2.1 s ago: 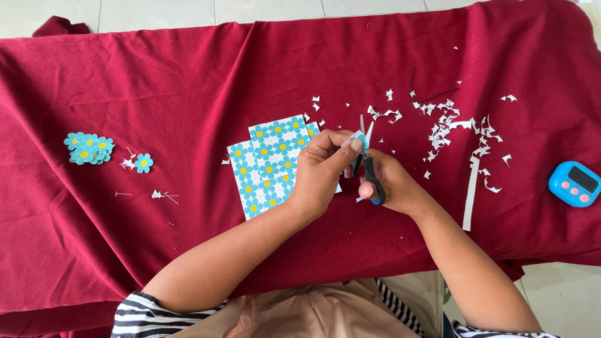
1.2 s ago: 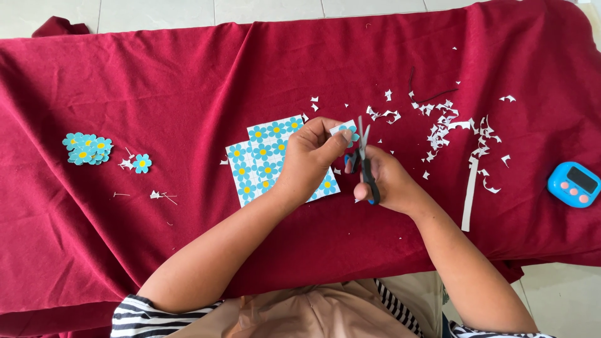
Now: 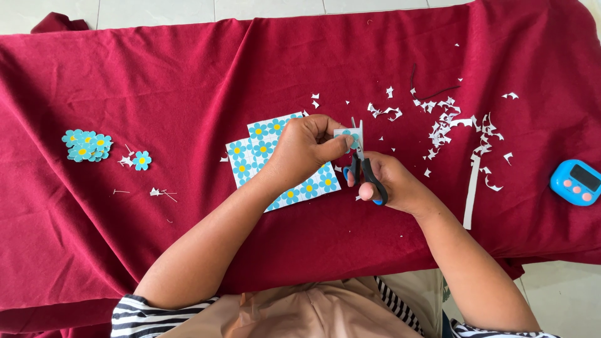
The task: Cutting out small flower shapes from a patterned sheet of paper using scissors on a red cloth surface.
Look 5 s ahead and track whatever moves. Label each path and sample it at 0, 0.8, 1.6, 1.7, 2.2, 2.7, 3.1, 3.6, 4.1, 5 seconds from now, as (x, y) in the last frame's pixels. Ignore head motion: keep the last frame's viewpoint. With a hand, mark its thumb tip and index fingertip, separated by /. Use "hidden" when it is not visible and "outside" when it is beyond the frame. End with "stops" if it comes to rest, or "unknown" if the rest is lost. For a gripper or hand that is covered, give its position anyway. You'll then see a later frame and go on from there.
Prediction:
left hand: (345, 141)/(346, 140) (359, 134)/(356, 141) (349, 143)/(350, 142) (347, 143)/(349, 142) (342, 148)/(341, 151) (349, 139)/(347, 144) (352, 140)/(351, 146) (347, 140)/(346, 147) (340, 150)/(334, 154) (355, 144)/(355, 163)
right hand: (358, 194)/(376, 183) (347, 186)/(357, 170) (352, 194)/(362, 175) (350, 192)/(364, 175) (353, 201)/(370, 187) (348, 192)/(368, 180) (356, 199)/(367, 181) (348, 193)/(367, 178) (352, 208)/(355, 187) (368, 205)/(352, 175)

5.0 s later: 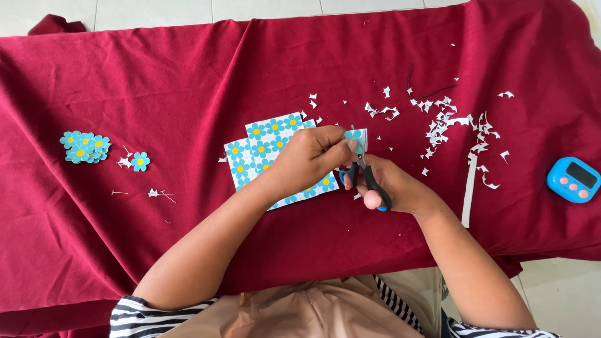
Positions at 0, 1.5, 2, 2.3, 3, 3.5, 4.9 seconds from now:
small blue paper flower cutout: (355, 141) (357, 143) (356, 143) (356, 142) (350, 144) (351, 139) (337, 149)
left hand: (351, 143)/(351, 162) (348, 138)/(349, 143) (347, 138)/(348, 142) (347, 138)/(347, 142) (341, 138)/(343, 142) (351, 134)/(351, 140) (333, 149)/(330, 152)
right hand: (364, 204)/(349, 174) (352, 189)/(352, 178) (352, 191)/(357, 180) (350, 191)/(362, 182) (355, 197)/(370, 187) (348, 196)/(358, 178) (351, 208)/(355, 188)

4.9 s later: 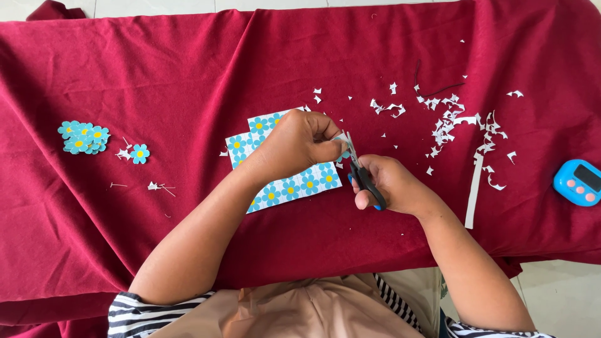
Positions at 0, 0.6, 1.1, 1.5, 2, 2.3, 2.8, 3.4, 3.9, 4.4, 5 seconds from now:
black and blue scissors: (357, 166) (364, 156) (364, 159) (363, 159) (361, 160) (365, 155) (365, 160) (364, 160) (356, 167) (355, 167) (367, 162)
small blue paper flower cutout: (343, 146) (351, 127) (352, 133) (351, 131) (346, 132) (353, 125) (355, 130) (352, 130) (343, 140) (343, 141) (364, 142)
left hand: (338, 146)/(335, 149) (350, 132)/(347, 139) (352, 139)/(352, 142) (348, 137)/(349, 141) (344, 139)/(342, 144) (352, 134)/(350, 142) (355, 137)/(354, 142) (349, 137)/(348, 143) (336, 148)/(332, 154) (334, 148)/(332, 152) (355, 143)/(355, 151)
right hand: (354, 206)/(359, 186) (349, 188)/(355, 175) (352, 190)/(368, 176) (350, 192)/(358, 175) (350, 196)/(354, 179) (350, 186)/(356, 172) (355, 193)/(358, 173) (357, 191)/(369, 181) (357, 209)/(358, 185) (351, 205)/(360, 187) (368, 202)/(361, 178)

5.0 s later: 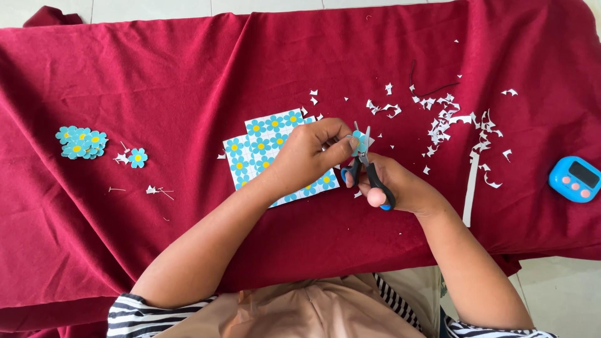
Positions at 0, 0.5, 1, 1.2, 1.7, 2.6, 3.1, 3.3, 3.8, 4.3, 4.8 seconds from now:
black and blue scissors: (363, 162) (367, 159) (368, 158) (368, 156) (366, 157) (362, 160) (360, 163) (360, 162) (357, 167) (356, 171) (355, 172)
small blue paper flower cutout: (360, 143) (364, 143) (366, 141) (364, 140) (362, 142) (358, 142) (356, 146) (355, 146) (350, 150) (340, 156) (340, 157)
left hand: (351, 143)/(351, 151) (360, 139)/(356, 140) (360, 141)/(362, 143) (360, 138)/(361, 143) (363, 140)/(362, 143) (356, 140)/(357, 141) (351, 146)/(352, 147) (348, 143)/(351, 145) (344, 148)/(344, 149) (335, 152)/(336, 155) (337, 154)/(337, 155)
right hand: (365, 202)/(358, 179) (375, 202)/(356, 177) (351, 181)/(355, 174) (354, 179)/(353, 169) (358, 186)/(367, 177) (353, 193)/(350, 171) (360, 199)/(359, 180) (353, 196)/(360, 180) (358, 201)/(355, 182) (358, 210)/(352, 182) (360, 212)/(351, 184)

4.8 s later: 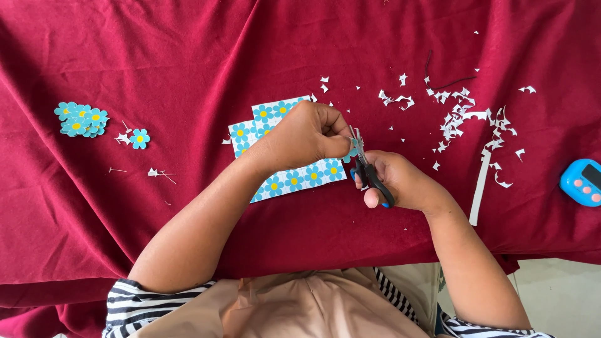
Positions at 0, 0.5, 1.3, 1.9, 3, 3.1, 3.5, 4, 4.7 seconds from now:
black and blue scissors: (364, 164) (364, 162) (335, 93) (433, 55) (401, 77) (393, 83) (337, 117) (340, 111) (341, 113)
small blue paper flower cutout: (351, 148) (350, 146) (303, 85) (318, 82) (349, 98) (345, 94) (323, 70) (331, 79) (330, 80)
left hand: (348, 145)/(349, 146) (347, 142)/(345, 143) (298, 82)/(303, 85) (318, 90)/(317, 89) (345, 108)/(343, 109) (344, 102)/(343, 105) (320, 79)/(323, 87) (327, 88)/(328, 93) (323, 90)/(328, 96)
right hand: (368, 205)/(358, 176) (358, 199)/(362, 180) (316, 115)/(351, 85) (404, 76)/(447, 53) (357, 104)/(374, 81) (347, 113)/(363, 87) (316, 142)/(325, 132) (319, 134)/(328, 132) (319, 141)/(328, 133)

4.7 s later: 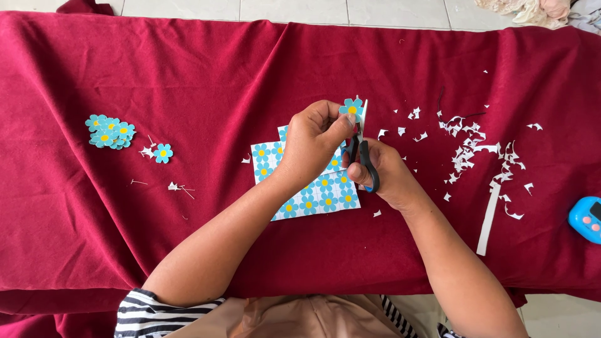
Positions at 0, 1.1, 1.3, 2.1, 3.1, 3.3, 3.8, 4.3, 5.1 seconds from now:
black and blue scissors: (360, 141) (356, 147) (358, 143) (353, 155) (353, 161) (353, 161) (353, 156) (354, 152) (355, 151)
small blue paper flower cutout: (352, 110) (348, 114) (353, 109) (351, 122) (349, 127) (349, 127) (349, 122) (349, 118) (349, 117)
left hand: (345, 119)/(349, 124) (340, 123)/(342, 126) (345, 124)/(347, 127) (339, 131)/(341, 135) (335, 137)/(336, 143) (335, 137)/(337, 142) (337, 132)/(337, 137) (340, 127)/(339, 133) (337, 117)/(340, 125)
right hand: (338, 166)/(346, 158) (335, 178)/(345, 167) (339, 171)/(348, 164) (341, 186)/(349, 172) (346, 193)/(352, 182) (345, 192)/(351, 181) (338, 184)/(354, 178) (337, 178)/(351, 175) (339, 179)/(351, 173)

